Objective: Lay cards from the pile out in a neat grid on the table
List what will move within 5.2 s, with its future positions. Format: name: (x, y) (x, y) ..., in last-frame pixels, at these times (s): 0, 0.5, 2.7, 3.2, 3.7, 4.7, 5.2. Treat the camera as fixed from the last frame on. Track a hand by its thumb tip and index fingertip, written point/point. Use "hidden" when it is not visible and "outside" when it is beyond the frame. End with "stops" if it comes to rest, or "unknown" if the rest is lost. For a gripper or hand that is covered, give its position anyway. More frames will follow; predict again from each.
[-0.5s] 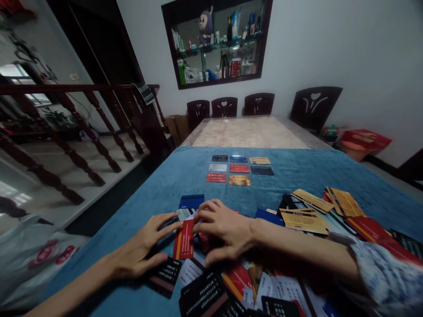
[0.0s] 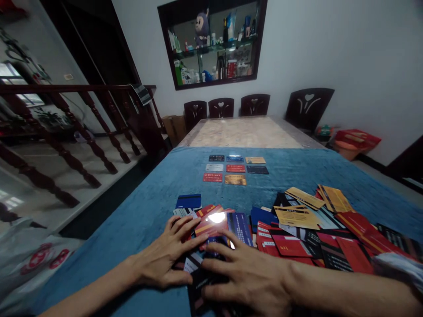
black card with white text: hidden (230, 216) (240, 200) (239, 202) (236, 199) (232, 189) (232, 185)
left hand: (192, 284)/(208, 238) (220, 240)/(230, 226) (238, 209)/(233, 203) (233, 207)/(230, 207) unknown
right hand: outside/(201, 298) (244, 233)/(233, 220) unknown

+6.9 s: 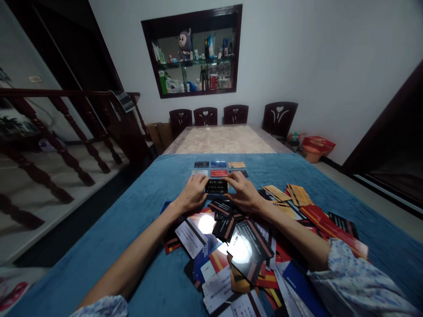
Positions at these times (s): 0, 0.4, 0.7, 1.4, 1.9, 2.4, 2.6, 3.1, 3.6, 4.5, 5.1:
black card with white text: (217, 187) (213, 181) (210, 175) (203, 164) stops
left hand: (205, 193)/(212, 181) (203, 188)/(209, 177) (201, 181)/(206, 173) (195, 169)/(200, 164) (194, 167)/(199, 164) (194, 168)/(198, 167) (194, 169)/(198, 167) (195, 170)/(198, 167) (194, 169)/(198, 165) (190, 181)/(192, 182) (188, 198)/(190, 201)
right hand: (226, 193)/(220, 180) (223, 188)/(218, 177) (218, 182)/(216, 173) (211, 169)/(210, 163) (208, 168)/(208, 163) (208, 168)/(208, 165) (209, 167)/(208, 164) (210, 167)/(208, 164) (209, 167)/(206, 162) (209, 181)/(209, 182) (206, 208)/(206, 209)

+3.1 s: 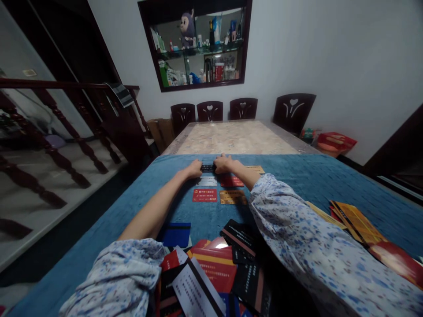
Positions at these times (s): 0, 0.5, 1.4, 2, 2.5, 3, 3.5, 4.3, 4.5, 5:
silver-white card: (198, 292) (198, 292) (198, 292) (198, 292) (198, 292) (201, 286) (202, 267) (207, 237) (208, 234) (208, 228)
left hand: (199, 174)/(203, 170) (198, 174)/(202, 168) (194, 192)/(197, 193) (192, 223)/(195, 227) (185, 296)/(198, 271) (183, 297)/(209, 270) (197, 277)/(208, 254) (193, 244)/(201, 244) (195, 243)/(203, 242) (193, 241)/(202, 235)
right hand: (217, 171)/(215, 167) (217, 172)/(213, 166) (220, 195)/(220, 196) (219, 241)/(218, 241) (216, 262)/(214, 261) (214, 265)/(213, 262) (210, 295)/(208, 254) (222, 243)/(216, 242) (224, 238)/(221, 243) (221, 229)/(219, 231)

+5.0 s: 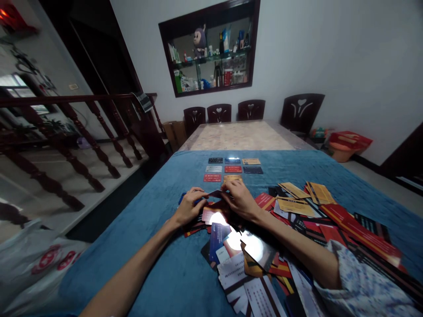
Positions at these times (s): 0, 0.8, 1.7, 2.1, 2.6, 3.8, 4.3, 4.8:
silver-white card: (214, 194) (212, 196) (212, 193) (213, 192) (212, 190) (211, 173) (213, 168) (213, 167)
left hand: (204, 200)/(210, 198) (202, 197)/(207, 195) (202, 200)/(206, 182) (201, 199)/(206, 181) (200, 198)/(207, 181) (203, 179)/(208, 171) (205, 173)/(209, 167) (206, 172)/(209, 168)
right hand: (222, 192)/(221, 193) (224, 194)/(220, 191) (223, 197)/(218, 185) (226, 195)/(219, 183) (225, 195)/(218, 183) (221, 179)/(218, 172) (222, 173)/(220, 168) (222, 172)/(220, 169)

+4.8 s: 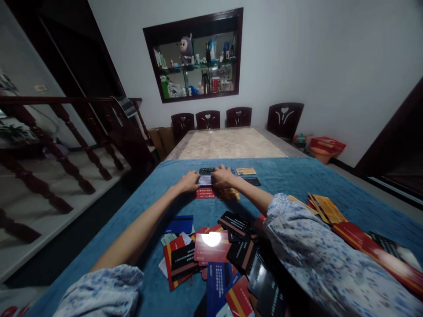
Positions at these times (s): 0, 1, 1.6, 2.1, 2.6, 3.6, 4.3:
red card with yellow stripe: (212, 247) (212, 247) (212, 247) (212, 247) (212, 247) (212, 247) (203, 241)
left hand: (197, 186)/(201, 180) (196, 186)/(199, 185) (194, 186)/(199, 184) (194, 188)/(199, 182) (195, 204)/(202, 196) (201, 265)/(206, 244) (190, 246)/(196, 235)
right hand: (215, 185)/(213, 182) (216, 185)/(212, 183) (215, 185)/(212, 182) (216, 185)/(214, 185) (223, 200)/(222, 203) (217, 243)/(214, 243) (216, 254)/(210, 235)

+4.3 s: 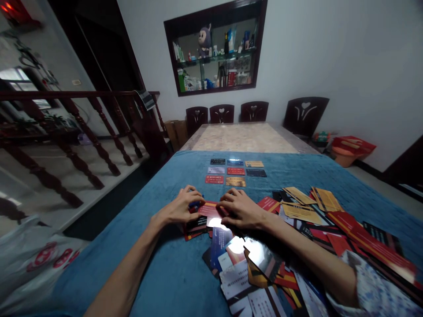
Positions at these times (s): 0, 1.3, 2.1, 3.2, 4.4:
red card with yellow stripe: (211, 213) (214, 201) (218, 194) (210, 193) (210, 191)
left hand: (200, 214)/(206, 207) (204, 199)/(206, 203) (207, 200)/(213, 199) (200, 193)/(202, 194) (198, 193)/(202, 187)
right hand: (221, 222)/(217, 210) (225, 202)/(223, 203) (227, 194)/(225, 192) (219, 193)/(216, 194) (222, 196)/(215, 185)

